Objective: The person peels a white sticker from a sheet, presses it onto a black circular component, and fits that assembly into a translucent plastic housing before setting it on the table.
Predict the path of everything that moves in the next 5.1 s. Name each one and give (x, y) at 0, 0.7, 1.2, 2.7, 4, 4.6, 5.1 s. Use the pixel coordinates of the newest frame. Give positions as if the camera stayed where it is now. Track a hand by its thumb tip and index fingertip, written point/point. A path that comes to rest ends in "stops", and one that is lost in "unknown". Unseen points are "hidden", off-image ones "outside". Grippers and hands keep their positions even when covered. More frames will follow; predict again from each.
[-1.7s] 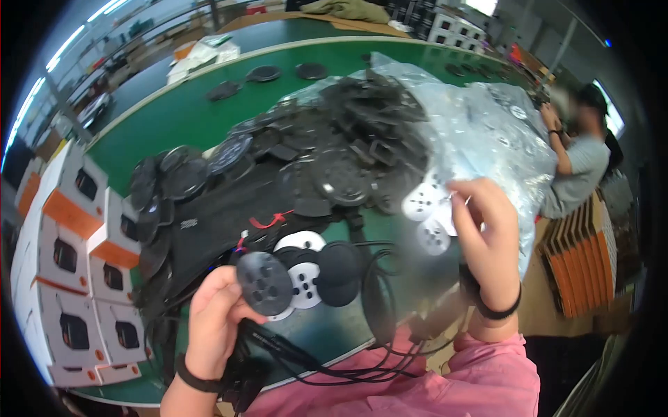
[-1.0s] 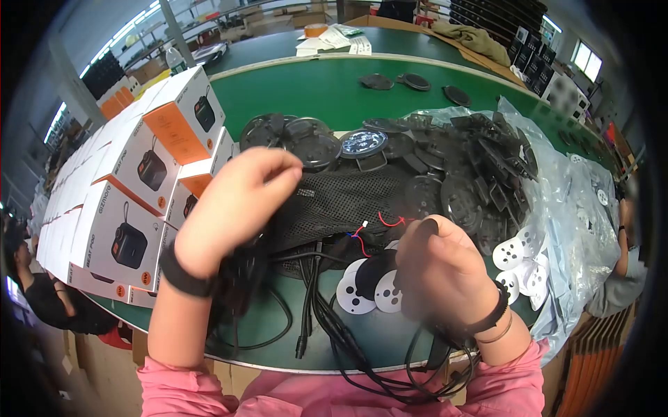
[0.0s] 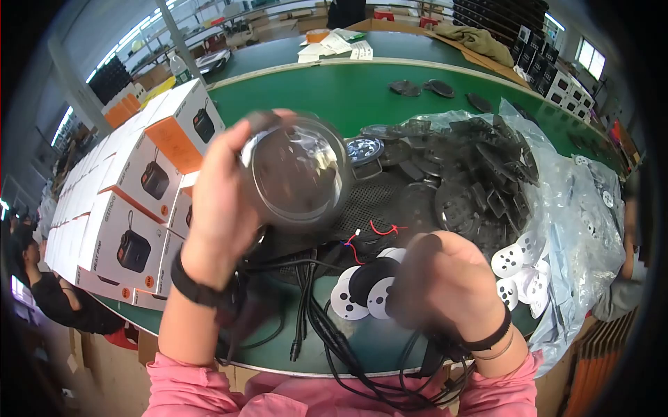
black round adhesive pad: (413, 279) (388, 282) (361, 297) (362, 306) (353, 283) (416, 96) (393, 101)
translucent dark plastic housing: (295, 172) (353, 282) (349, 257) (352, 299) (352, 282) (410, 98) (391, 103)
left hand: (244, 122)/(289, 121) (329, 284)/(351, 244) (308, 279)/(324, 248) (340, 319)/(343, 289) (310, 266)/(345, 254) (345, 276)/(366, 270) (344, 278)/(366, 274)
right hand: (438, 263)/(412, 249) (414, 266)/(397, 243) (393, 301)/(380, 289) (393, 315)/(382, 297) (384, 279)/(397, 244) (447, 95)/(438, 94) (410, 101)/(409, 97)

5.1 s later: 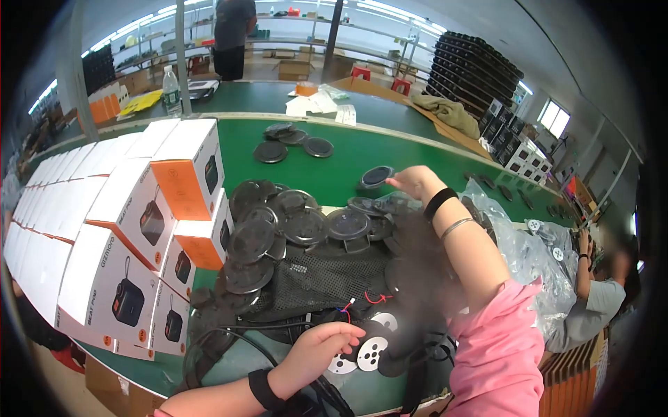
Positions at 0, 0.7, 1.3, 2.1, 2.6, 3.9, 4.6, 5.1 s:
black round adhesive pad: (377, 175) (443, 207) (443, 207) (443, 207) hidden hidden hidden hidden
translucent dark plastic housing: (376, 177) (443, 208) (443, 208) (443, 208) hidden hidden hidden hidden
translucent dark plastic housing: (401, 275) (401, 275) (402, 281) (382, 279) stops
black round adhesive pad: hidden hidden hidden (378, 354) (387, 340) (364, 329) (367, 328) (366, 334)
white perforated sticker backing: (372, 353) (372, 353) (372, 353) (370, 353) (380, 338) (354, 327) (357, 327) (410, 332)
left hand: (344, 339)/(362, 335) (344, 334)/(359, 329) (345, 332)/(358, 330) (341, 330)/(356, 326) (360, 347)/(367, 344) (357, 354)/(359, 348) (359, 357)/(362, 349) (339, 336)/(345, 332)
right hand: (394, 178)/(392, 174) (472, 324)/(468, 305) (423, 305)/(428, 291) (389, 352)/(385, 342) (397, 335)/(395, 326) (379, 349)/(385, 341) (376, 351)/(385, 346) (442, 329)/(433, 323)

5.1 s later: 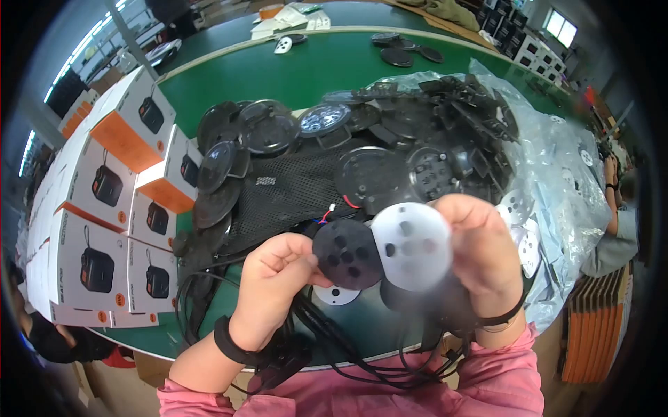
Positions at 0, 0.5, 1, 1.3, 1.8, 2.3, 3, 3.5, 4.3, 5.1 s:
translucent dark plastic housing: (369, 177) (369, 177) (369, 177) (369, 177) (365, 169) (353, 259) (350, 261) (344, 286) (342, 283) (339, 276)
black round adhesive pad: (348, 253) (343, 259) (409, 319) (489, 178) (491, 185) (397, 268) (362, 277) (352, 292) (351, 290) (353, 283)
white perforated sticker backing: (411, 246) (528, 211) hidden hidden hidden hidden hidden hidden hidden hidden
left hand: (310, 259)/(316, 252) (315, 257)/(319, 256) (379, 290)/(398, 288) (409, 241)/(413, 208) (377, 209)/(370, 172) (325, 255)/(338, 234) (317, 298)/(334, 249) (337, 310)/(346, 267) (340, 302)/(341, 272) (335, 290)/(329, 277)
right hand: (450, 240)/(435, 231) (531, 232)/(532, 229) (448, 293)/(448, 244) (506, 184)/(493, 145) (508, 182)/(479, 146) (412, 253)/(399, 226) (396, 288)/(388, 271) (397, 301)/(385, 291) (388, 300)/(382, 284) (375, 298)/(372, 281)

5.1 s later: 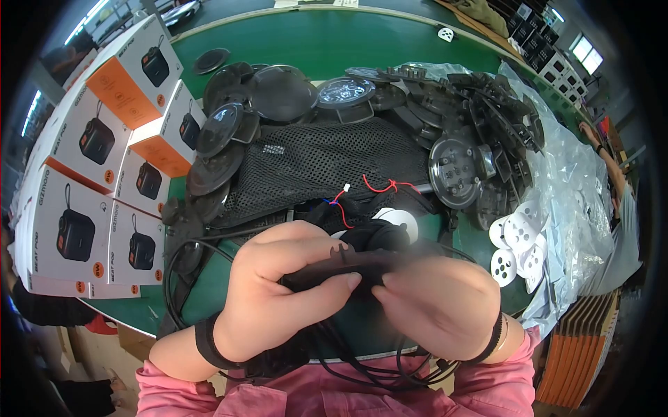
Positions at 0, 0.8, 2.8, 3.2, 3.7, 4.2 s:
translucent dark plastic housing: (350, 269) (350, 272) (382, 40) (417, 40) stops
black round adhesive pad: (365, 279) (352, 278) (382, 39) (418, 41) stops
black round pad with white backing: (378, 238) (378, 238) (378, 238) (378, 238) (366, 251) (355, 220)
left hand: (345, 286)/(341, 270) (324, 247)/(349, 240) (342, 255)/(365, 246) (338, 250)/(362, 242) (320, 223)/(329, 242) (331, 255)/(344, 243)
right hand: (390, 300)/(393, 282) (392, 272)/(399, 259) (420, 35)/(416, 28) (456, 100)/(441, 81) (397, 250)/(398, 228) (382, 279)/(374, 260)

